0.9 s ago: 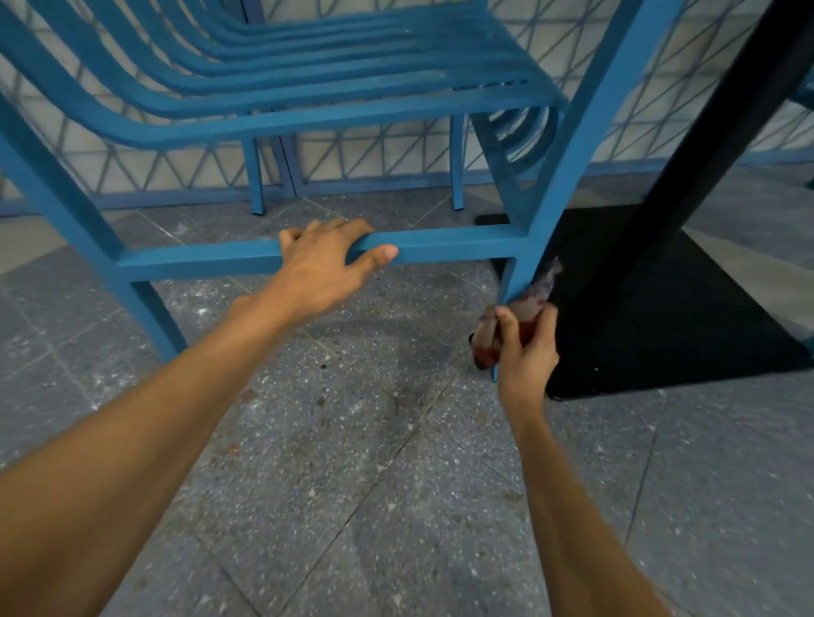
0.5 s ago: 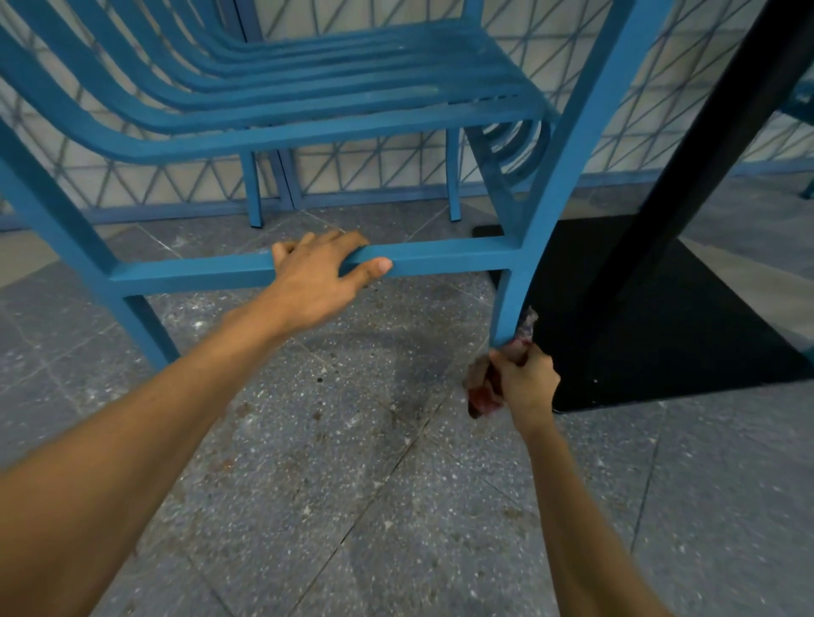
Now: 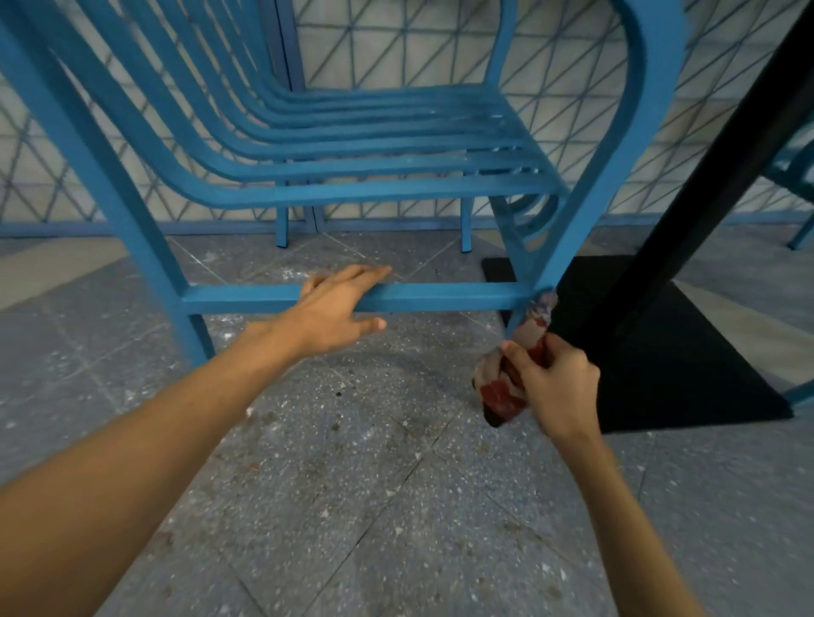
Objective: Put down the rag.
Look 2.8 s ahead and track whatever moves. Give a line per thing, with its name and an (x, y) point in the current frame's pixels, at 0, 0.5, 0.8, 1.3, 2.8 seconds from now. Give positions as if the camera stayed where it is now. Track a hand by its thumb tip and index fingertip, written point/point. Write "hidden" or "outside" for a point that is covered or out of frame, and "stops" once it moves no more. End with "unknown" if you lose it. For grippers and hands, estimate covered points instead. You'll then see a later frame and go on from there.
red and grey patterned rag: (513, 363) (286, 288) (297, 303) (298, 281) hidden
left hand: (387, 317)/(389, 263) (194, 318)/(204, 288) (119, 334)/(132, 303) (168, 242)/(176, 265) unknown
right hand: (507, 340)/(516, 350) (289, 303)/(301, 284) (306, 321)/(309, 274) (282, 269)/(325, 244) unknown

